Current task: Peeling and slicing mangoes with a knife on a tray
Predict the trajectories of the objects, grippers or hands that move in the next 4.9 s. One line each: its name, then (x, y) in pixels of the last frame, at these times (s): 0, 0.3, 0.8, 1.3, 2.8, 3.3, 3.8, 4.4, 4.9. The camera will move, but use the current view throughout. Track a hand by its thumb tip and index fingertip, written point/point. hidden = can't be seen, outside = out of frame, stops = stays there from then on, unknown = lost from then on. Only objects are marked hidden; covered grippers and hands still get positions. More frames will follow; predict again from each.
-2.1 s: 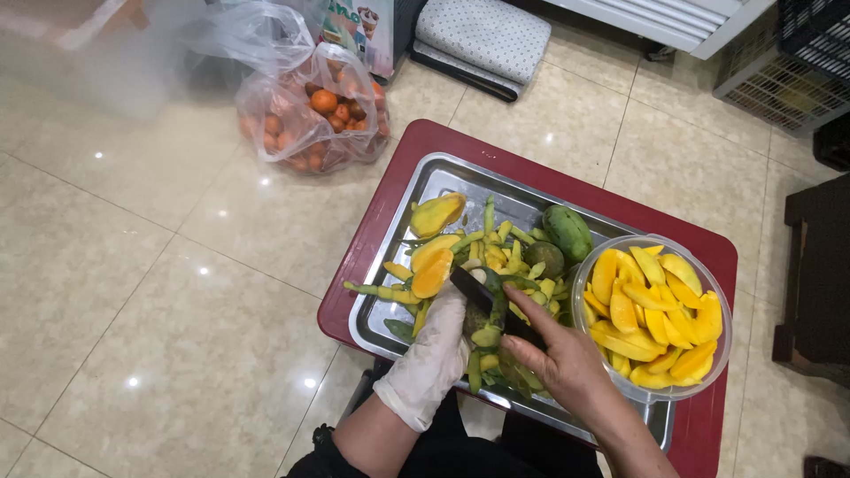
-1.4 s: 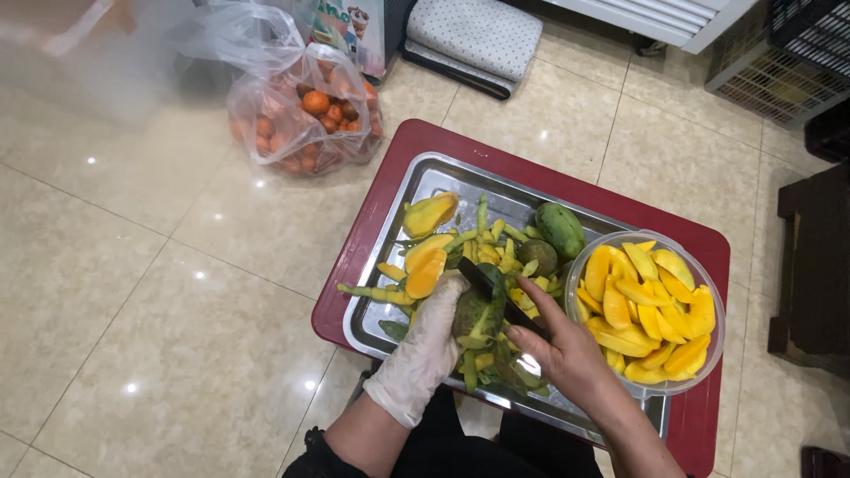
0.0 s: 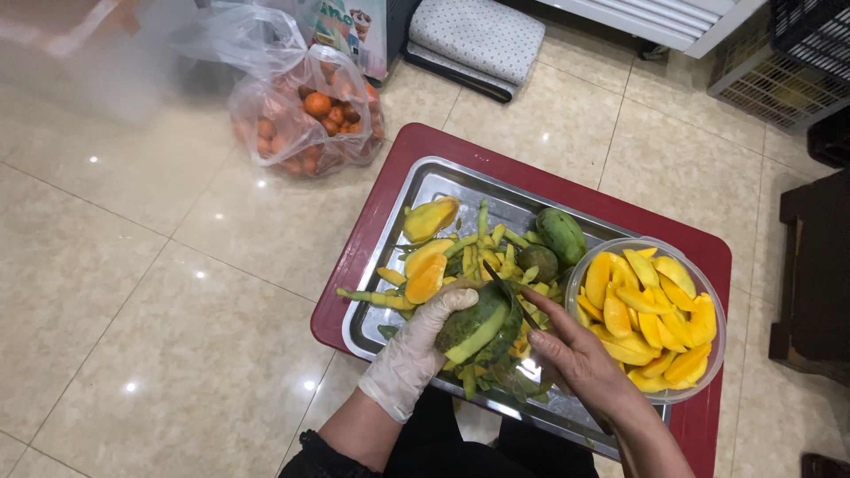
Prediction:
green mango: (474, 324) (475, 326) (456, 311) (451, 298) (468, 308) (475, 324) (472, 324) (453, 311) (461, 313)
black-bladed knife with wooden handle: (531, 321) (528, 315) (532, 329) (546, 274) (503, 322) (507, 303) (508, 307) (510, 357) (543, 358)
left hand: (476, 296)/(486, 287) (476, 300)/(490, 292) (442, 275)/(479, 288) (442, 259)/(453, 276) (450, 270)/(473, 268) (467, 288)/(469, 282) (459, 296)/(479, 281) (433, 277)/(471, 282) (455, 284)/(458, 280)
right hand: (531, 331)/(523, 291) (527, 311)/(510, 284) (531, 310)/(527, 350) (530, 300)/(552, 253) (495, 339)/(503, 287) (499, 309)/(500, 267) (506, 312)/(501, 272) (507, 318)/(502, 376) (559, 342)/(510, 337)

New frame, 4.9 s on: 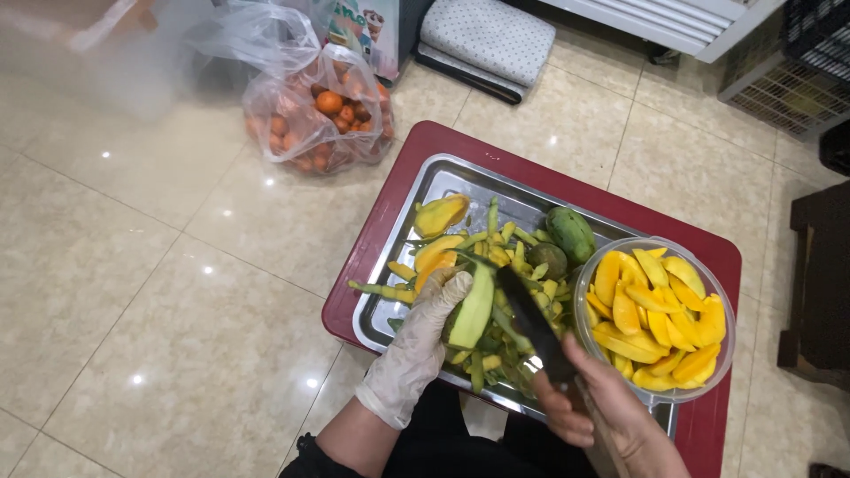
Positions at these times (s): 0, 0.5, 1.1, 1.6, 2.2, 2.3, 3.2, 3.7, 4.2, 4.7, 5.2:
green mango: (470, 305) (463, 291) (468, 294) (472, 301) (473, 307) (468, 309) (455, 300) (450, 291) (457, 294) (463, 300) (456, 299)
black-bladed knife with wooden handle: (551, 352) (517, 365) (514, 341) (505, 313) (508, 305) (505, 306) (523, 334) (511, 364) (502, 343) (498, 320) (505, 329)
left hand: (465, 276)/(468, 274) (451, 255)/(467, 265) (452, 257)/(467, 259) (456, 260)/(476, 253) (457, 268)/(475, 262) (452, 269)/(467, 265) (433, 266)/(447, 262) (432, 258)/(450, 262) (439, 264)/(455, 257) (448, 266)/(463, 256) (440, 265)/(459, 265)
right hand: (568, 336)/(518, 331) (506, 382)/(517, 318) (504, 357)/(518, 299) (496, 321)/(507, 274) (503, 313)/(510, 271) (501, 317)/(507, 271) (529, 316)/(489, 300) (501, 380)/(510, 320) (493, 356)/(503, 301) (489, 329)/(496, 283) (496, 339)/(504, 289)

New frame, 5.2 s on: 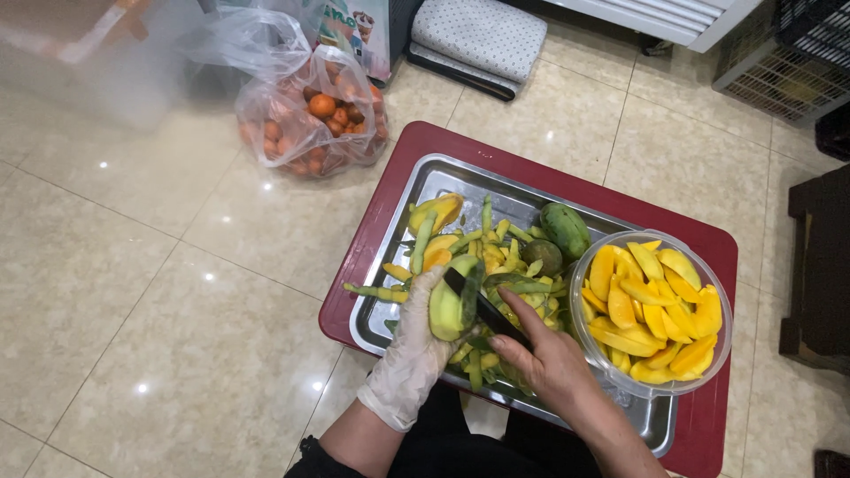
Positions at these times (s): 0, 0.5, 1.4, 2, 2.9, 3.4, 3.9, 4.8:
green mango: (454, 299) (456, 306) (457, 310) (453, 295) (455, 296) (470, 308) (466, 299) (463, 286)
black-bladed knife with wooden handle: (505, 327) (512, 325) (525, 285) (531, 320) (519, 349) (538, 298) (544, 323) (515, 364)
left hand: (438, 265)/(456, 264) (440, 275)/(456, 263) (445, 269)/(479, 286) (435, 263)/(455, 261) (437, 268)/(456, 257) (456, 279)/(486, 264) (451, 271)/(480, 263) (444, 258)/(471, 259)
right hand: (495, 337)/(502, 287) (508, 333)/(512, 289) (515, 295)/(524, 264) (528, 337)/(537, 280) (512, 364)/(513, 305) (533, 307)/(542, 268) (531, 336)/(554, 275) (510, 385)/(523, 316)

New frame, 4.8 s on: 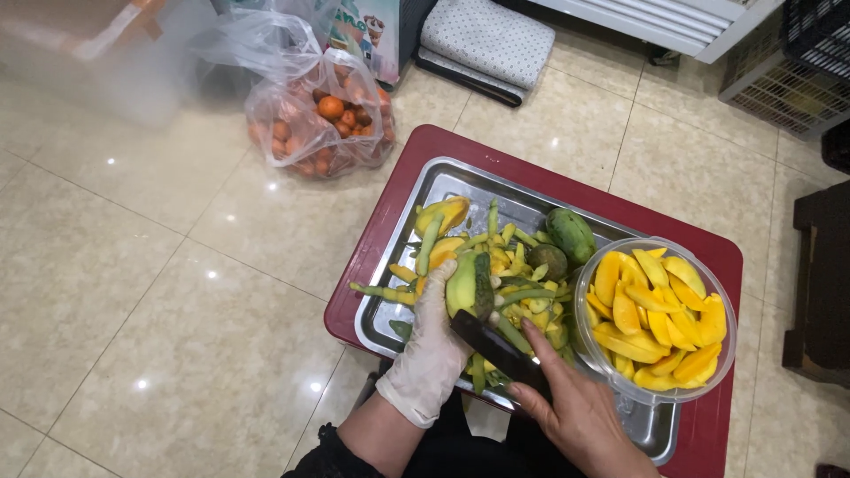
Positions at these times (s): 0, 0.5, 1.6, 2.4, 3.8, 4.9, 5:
green mango: (469, 288) (468, 290) (474, 299) (477, 306) (472, 292) (472, 291) (477, 302)
black-bladed knife with wooden handle: (519, 366) (524, 365) (524, 349) (528, 333) (526, 364) (515, 342) (519, 324)
left hand: (451, 259)/(477, 261) (447, 264)/(478, 266) (460, 271)/(481, 260) (464, 274)/(486, 264) (456, 267)/(496, 257) (447, 266)/(475, 264) (453, 272)/(479, 270)
right hand: (514, 387)/(528, 319) (517, 387)/(531, 321) (519, 367)/(519, 308) (526, 351)/(532, 297) (510, 332)/(503, 304) (504, 360)/(522, 299) (508, 341)/(522, 286)

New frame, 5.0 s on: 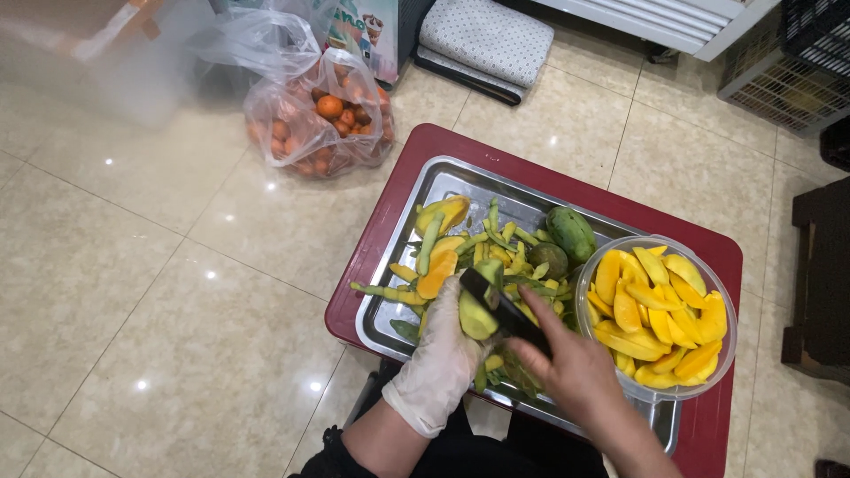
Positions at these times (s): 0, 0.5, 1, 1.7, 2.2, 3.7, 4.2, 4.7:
green mango: (479, 303) (467, 285) (472, 290) (482, 307) (486, 313) (480, 295) (480, 295) (487, 303)
black-bladed knife with wooden handle: (522, 325) (525, 350) (525, 341) (533, 313) (537, 299) (556, 352) (540, 372) (529, 349)
left hand: (455, 273)/(481, 271) (451, 257)/(468, 257) (457, 263)/(475, 256) (473, 268)/(495, 274) (477, 277)/(506, 282) (461, 274)/(479, 262) (467, 266)/(480, 260) (480, 279)/(489, 257)
right hand: (511, 342)/(524, 287) (517, 367)/(522, 308) (522, 356)/(523, 304) (526, 329)/(535, 275) (532, 310)/(535, 264) (557, 378)/(564, 313) (530, 391)/(543, 322) (523, 365)/(529, 305)

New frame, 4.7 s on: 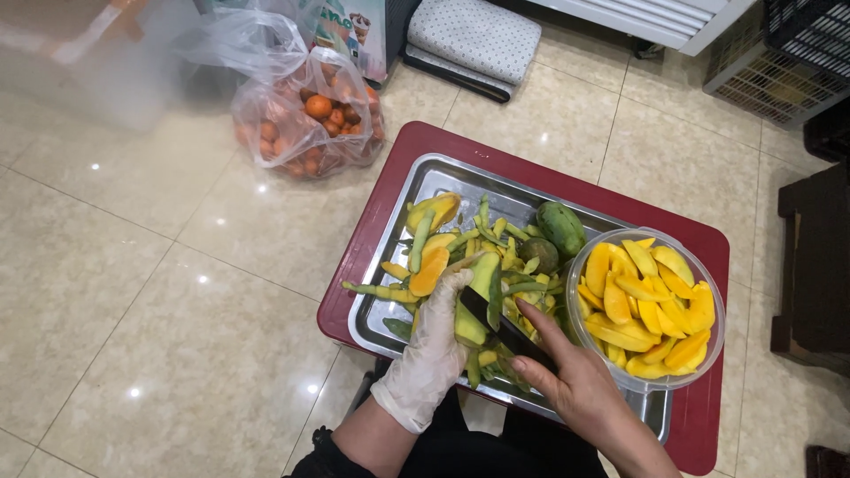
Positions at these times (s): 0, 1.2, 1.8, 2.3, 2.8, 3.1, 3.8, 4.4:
green mango: (478, 299) (481, 322) (491, 336) (478, 304) (469, 292) (468, 296) (468, 295) (476, 291)
black-bladed knife with wooden handle: (521, 343) (534, 312) (540, 281) (557, 301) (522, 373) (528, 369) (528, 354) (529, 346)
left hand: (471, 275)/(480, 252) (477, 285)/(483, 286) (508, 297)/(512, 307) (470, 276)/(512, 271) (454, 262)/(483, 268) (452, 267)/(483, 275) (455, 264)/(469, 262) (462, 259)/(476, 253)
right hand: (515, 359)/(520, 299) (527, 328)/(531, 275) (532, 286)/(530, 254) (550, 314)/(565, 265) (515, 395)/(526, 327) (517, 390)/(531, 320) (519, 368)/(530, 306) (524, 362)/(530, 304)

